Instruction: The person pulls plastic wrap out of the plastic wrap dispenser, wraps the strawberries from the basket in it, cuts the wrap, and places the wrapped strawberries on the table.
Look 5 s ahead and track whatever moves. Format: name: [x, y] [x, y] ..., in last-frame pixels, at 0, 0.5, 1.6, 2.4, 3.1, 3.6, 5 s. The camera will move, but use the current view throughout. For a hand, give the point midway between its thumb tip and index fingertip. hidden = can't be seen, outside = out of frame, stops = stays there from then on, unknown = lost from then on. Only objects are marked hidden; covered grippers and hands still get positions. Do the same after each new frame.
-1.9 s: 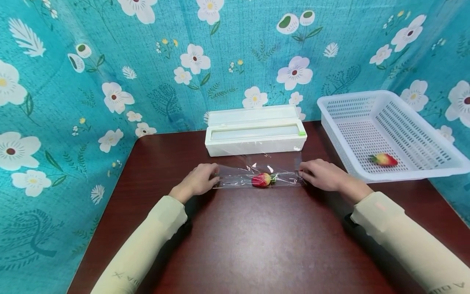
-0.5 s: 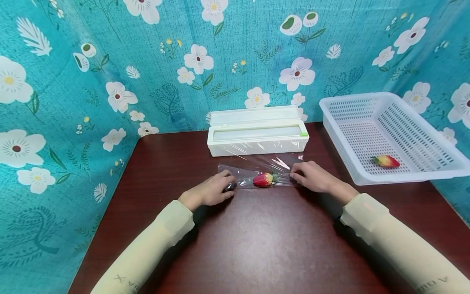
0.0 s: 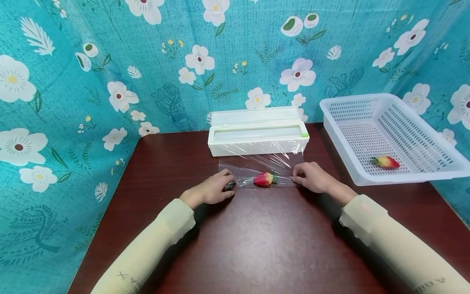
red and yellow strawberry: [264, 180] [264, 180] [264, 180] [264, 180] [264, 180] [264, 178] [261, 169]
left hand: [239, 188] [240, 187] [236, 187] [226, 185] [226, 182] [228, 183] [226, 169]
right hand: [299, 180] [299, 173] [298, 178] [303, 185] [305, 183] [306, 181] [306, 171]

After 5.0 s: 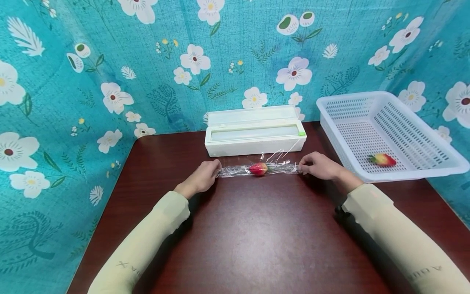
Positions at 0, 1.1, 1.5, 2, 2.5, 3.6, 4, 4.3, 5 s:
left hand: [224, 170] [239, 175] [246, 172] [243, 170] [231, 171] [254, 147] [273, 144] [284, 143] [304, 142]
right hand: [304, 170] [287, 163] [280, 163] [283, 162] [293, 162] [305, 130] [305, 137] stops

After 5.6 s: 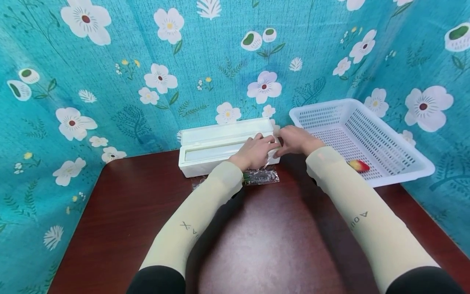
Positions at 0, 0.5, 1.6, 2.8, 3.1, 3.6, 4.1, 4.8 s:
clear plastic wrap sheet: [258, 177] [258, 177] [258, 177] [258, 177] [258, 177] [258, 177] [237, 177] [237, 176]
green sliding cutter of the wrap dispenser: hidden [276, 146] [201, 159] [182, 161] stops
left hand: [279, 150] [274, 149] [199, 162] [191, 164] [192, 164] [193, 171] [209, 189] [209, 184]
right hand: [280, 152] [282, 151] [279, 150] [279, 150] [278, 147] [282, 148] [279, 184] [280, 181]

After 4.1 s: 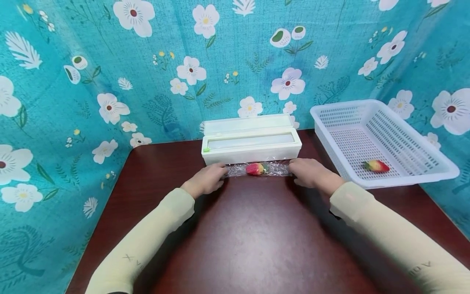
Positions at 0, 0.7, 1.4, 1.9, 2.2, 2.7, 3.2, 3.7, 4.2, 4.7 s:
red and yellow strawberry: [256, 169] [256, 169] [256, 171] [258, 186] [259, 191] [257, 195] stops
clear plastic wrap sheet: [257, 169] [257, 168] [258, 169] [260, 181] [260, 186] [259, 190] stops
left hand: [229, 179] [230, 174] [226, 178] [226, 188] [225, 196] [224, 201] [222, 203] [222, 204] [223, 209] [220, 199]
right hand: [298, 179] [299, 175] [301, 176] [305, 186] [306, 191] [308, 197] stops

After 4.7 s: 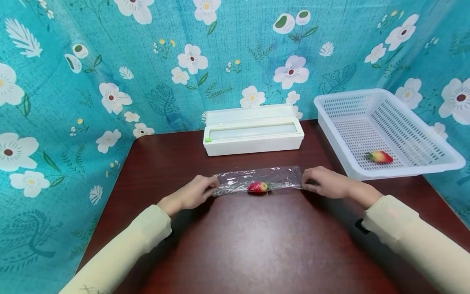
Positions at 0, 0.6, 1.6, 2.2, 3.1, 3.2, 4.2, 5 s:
red and yellow strawberry: [258, 188] [256, 181] [256, 179] [256, 179] [257, 179] [257, 178] [256, 170] [256, 170]
clear plastic wrap sheet: [258, 181] [258, 179] [257, 178] [256, 178] [258, 177] [258, 177] [257, 170] [256, 170]
left hand: [222, 190] [221, 185] [240, 186] [221, 190] [223, 187] [222, 185] [221, 172] [239, 175]
right hand: [308, 188] [305, 180] [287, 181] [303, 186] [303, 184] [304, 185] [300, 170] [283, 172]

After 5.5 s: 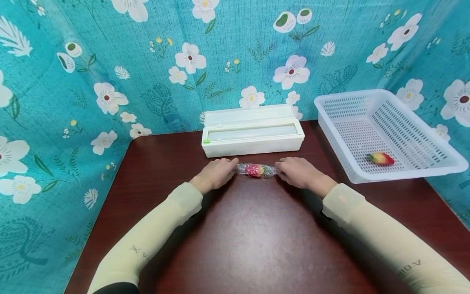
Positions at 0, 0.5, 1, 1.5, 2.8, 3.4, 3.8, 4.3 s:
red and yellow strawberry: [255, 171] [255, 172] [261, 186] [263, 188] [261, 188] [260, 183] stops
clear plastic wrap sheet: [256, 171] [257, 172] [262, 186] [263, 188] [255, 188] stops
left hand: [237, 171] [233, 175] [237, 190] [237, 197] [250, 188] [253, 187] [258, 185] [259, 185]
right hand: [285, 175] [291, 173] [301, 184] [302, 191] [266, 191] [264, 185] [263, 187] [262, 189]

